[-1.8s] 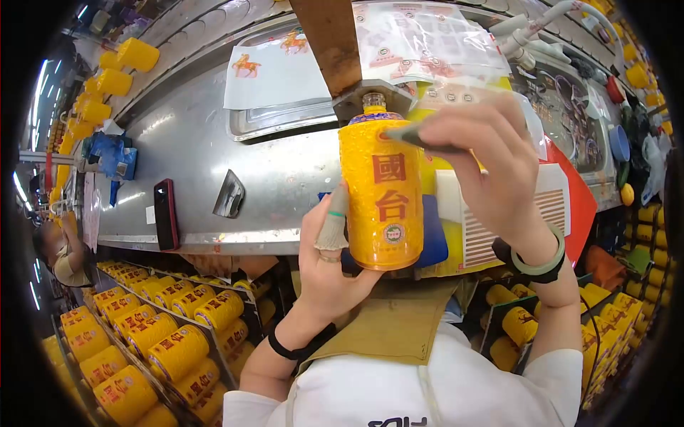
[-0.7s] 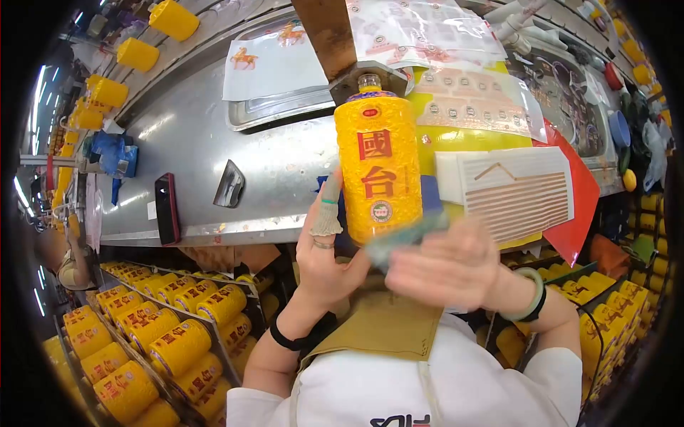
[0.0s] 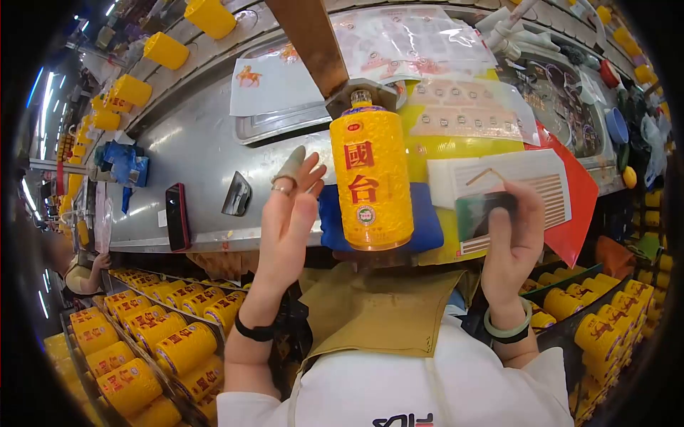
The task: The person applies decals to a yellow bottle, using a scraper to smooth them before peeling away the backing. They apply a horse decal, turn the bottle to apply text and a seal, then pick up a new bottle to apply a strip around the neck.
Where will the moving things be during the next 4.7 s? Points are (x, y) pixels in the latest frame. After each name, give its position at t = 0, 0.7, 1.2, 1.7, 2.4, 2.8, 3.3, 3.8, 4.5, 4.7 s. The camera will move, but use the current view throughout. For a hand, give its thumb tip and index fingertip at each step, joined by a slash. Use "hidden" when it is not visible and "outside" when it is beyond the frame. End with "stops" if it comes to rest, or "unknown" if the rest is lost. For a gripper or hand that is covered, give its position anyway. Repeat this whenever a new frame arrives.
yellow bottle with red characters and horse decal: (371, 176) (379, 213) (379, 183) (370, 175) (371, 175) (371, 175) (371, 175) (401, 228) (561, 403) (572, 407)
green scraper: (483, 215) (541, 180) (456, 242) (410, 231) (450, 175) (427, 174) (465, 147) (545, 173) hidden hidden
left hand: (308, 189)/(301, 151) (346, 179)/(391, 168) (345, 143)/(380, 143) (353, 259)/(325, 150) (390, 256)/(380, 181) (379, 273)/(375, 201) (296, 161)/(326, 151) (408, 238)/(407, 184) (525, 302)/(575, 236) (527, 268)/(565, 224)
right hand: (490, 215)/(498, 192) (542, 143)/(521, 149) (399, 274)/(437, 206) (367, 244)/(405, 197) (457, 172)/(457, 144) (442, 163)/(439, 137) (479, 140)/(470, 121) (515, 147)/(516, 138) (573, 421)/(572, 420) (580, 420)/(579, 420)

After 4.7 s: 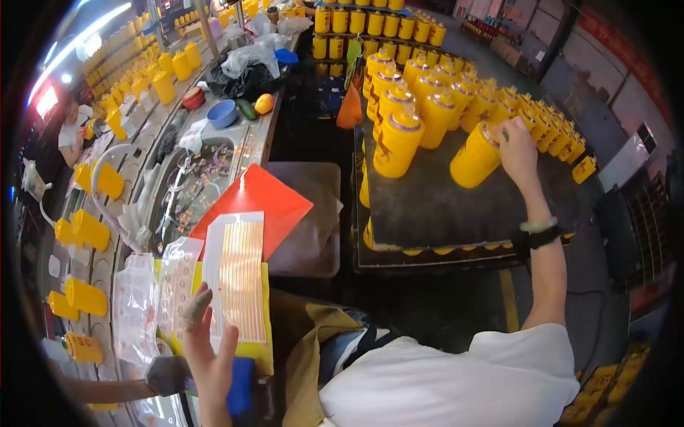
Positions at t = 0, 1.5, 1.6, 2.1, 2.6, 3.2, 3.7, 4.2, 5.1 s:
green scraper: hidden (188, 209) (122, 254) hidden hidden (93, 340) (132, 382) (176, 377) hidden
plain yellow embossed bottle: hidden hidden hidden (72, 308) (76, 285) hidden outside (180, 426) (183, 402)
right hand: (495, 132)/(497, 132) (170, 203)/(155, 197) (121, 261)/(103, 259) (73, 299)/(55, 285) (81, 276)/(71, 264) (118, 358)/(91, 351) (173, 409)/(140, 393) (183, 394)/(160, 373) (180, 387)/(175, 371)

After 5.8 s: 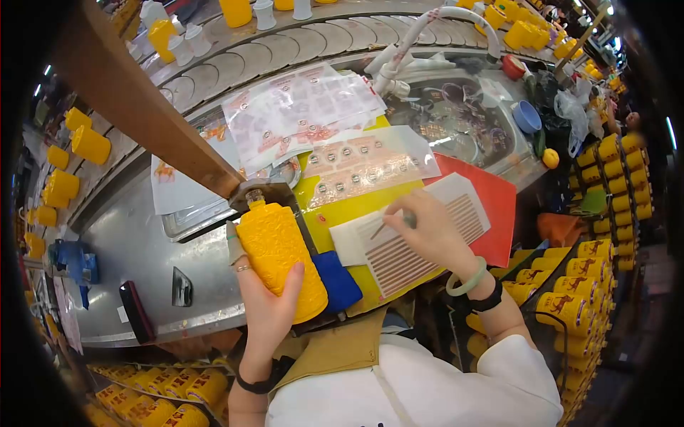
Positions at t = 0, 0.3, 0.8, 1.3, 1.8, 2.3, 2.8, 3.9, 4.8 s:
green scraper: (408, 218) (411, 202) (402, 196) (390, 188) (371, 176) (363, 189) (330, 256) (321, 177) (299, 195)
plain yellow embossed bottle: (280, 262) (281, 260) (281, 260) (279, 258) (262, 260) (260, 268) (260, 268) (277, 256) (257, 249)
purple patterned decal strip: hidden hidden (449, 89) (442, 92) (299, 200) (284, 239) (297, 267) (271, 182) (249, 216)
left hand: (295, 266)/(265, 246) (296, 266)/(265, 246) (294, 268)/(246, 234) (295, 266)/(249, 231) (250, 256)/(210, 206) (272, 257)/(267, 241) (294, 285)/(292, 269) (295, 262)/(244, 225) (281, 248)/(221, 218)
right hand: (391, 219)/(399, 214) (392, 206)/(398, 194) (450, 95)/(455, 92) (446, 90)/(449, 89) (343, 190)/(322, 193) (336, 211)/(314, 190) (307, 282)/(279, 253) (297, 175)/(279, 175) (290, 204)/(255, 211)

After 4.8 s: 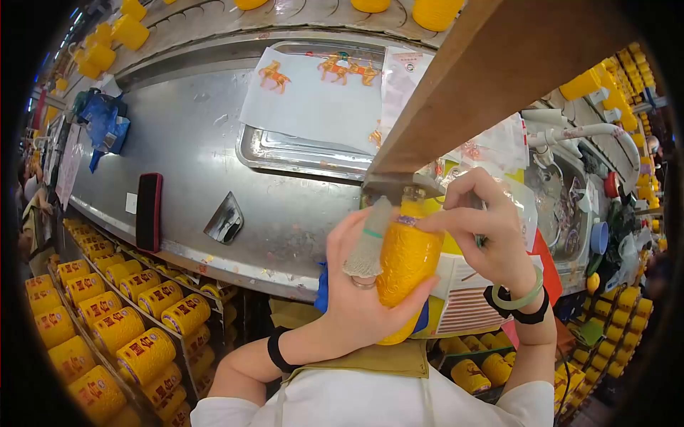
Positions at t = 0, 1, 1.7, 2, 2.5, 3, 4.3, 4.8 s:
green scraper: (480, 237) (493, 252) (486, 256) (474, 264) (473, 264) (482, 254) (477, 264) (489, 263)
plain yellow embossed bottle: (405, 267) (415, 270) (409, 276) (414, 276) (416, 279) (404, 279) stops
purple patterned decal strip: (409, 221) (428, 223) (421, 224) (418, 222) (423, 225) (416, 225) stops
left hand: (423, 274)/(389, 212) (432, 282)/(406, 215) (424, 288)/(401, 221) (428, 284)/(424, 232) (427, 293)/(421, 221) (406, 290)/(388, 215) stops
right hand: (452, 230)/(425, 223) (473, 232)/(449, 218) (467, 235)/(446, 218) (456, 241)/(435, 226) (458, 244)/(438, 224) (472, 238)/(453, 222) (462, 245)/(445, 228) (476, 243)/(462, 228)

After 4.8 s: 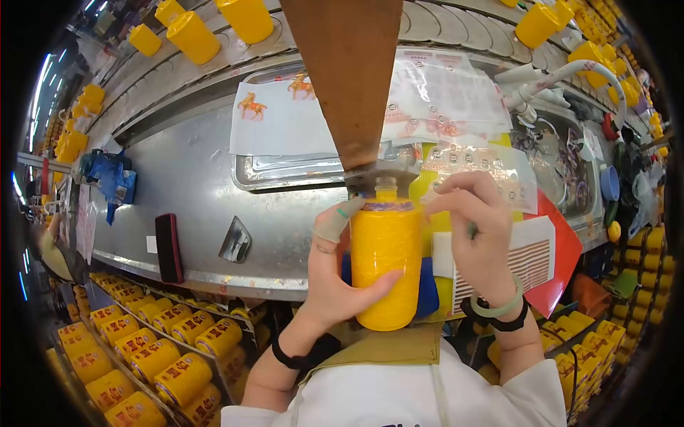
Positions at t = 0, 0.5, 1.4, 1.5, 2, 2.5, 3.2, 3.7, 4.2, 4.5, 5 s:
green scraper: (471, 230) (449, 247) (447, 244) (447, 244) (447, 244) (475, 229) (420, 315) (418, 318) (416, 321) (414, 316) (410, 329)
purple patterned decal strip: (387, 207) (384, 206) (385, 207) (386, 207) (380, 207) (391, 206) (404, 205) (404, 203) hidden hidden hidden
left hand: (396, 271)/(362, 203) (395, 267)/(367, 208) (393, 266)/(370, 211) (394, 266)/(372, 211) (347, 245)/(349, 191) (366, 228)/(391, 195) (323, 210)/(375, 190) (338, 210)/(370, 181) (330, 204)/(384, 192) (336, 209)/(384, 191) (337, 207)/(368, 185)
right hand: (455, 213)/(432, 200) (432, 225)/(405, 206) (431, 223)/(400, 204) (430, 224)/(400, 204) (431, 223)/(400, 203) (454, 211)/(447, 189) (407, 302)/(408, 253) (413, 302)/(414, 255) (409, 304)/(426, 247) (414, 301)/(424, 245) (415, 309)/(405, 264)

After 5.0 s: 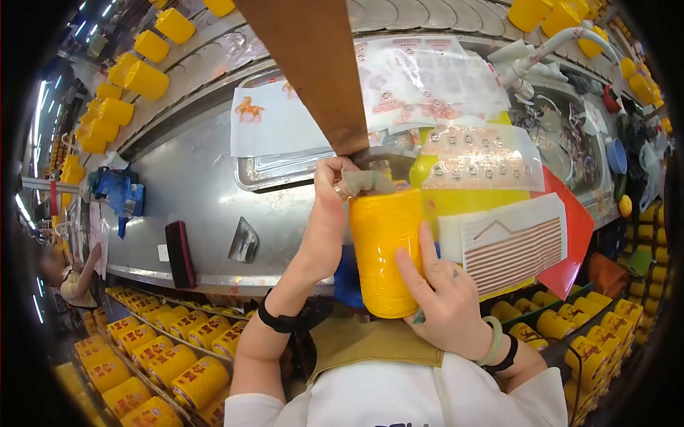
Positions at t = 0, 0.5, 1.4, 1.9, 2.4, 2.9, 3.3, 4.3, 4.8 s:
purple patterned decal strip: hidden (391, 188) hidden hidden (383, 191) (369, 192) (366, 192) (379, 193) (379, 192)
left hand: (329, 194)/(364, 172) (300, 188)/(354, 176) (321, 187)/(361, 174) (335, 184)/(357, 176) (352, 200)/(370, 175) (126, 210)/(121, 221) (106, 202)/(99, 202) (117, 193)/(114, 183) (101, 203)/(97, 205)
right hand: (422, 295)/(406, 248) (405, 290)/(428, 223) (424, 294)/(432, 232) (421, 285)/(433, 221) (409, 306)/(400, 255) (407, 297)/(389, 258) (403, 300)/(381, 260) (401, 320)/(389, 263) (402, 321)/(385, 265)

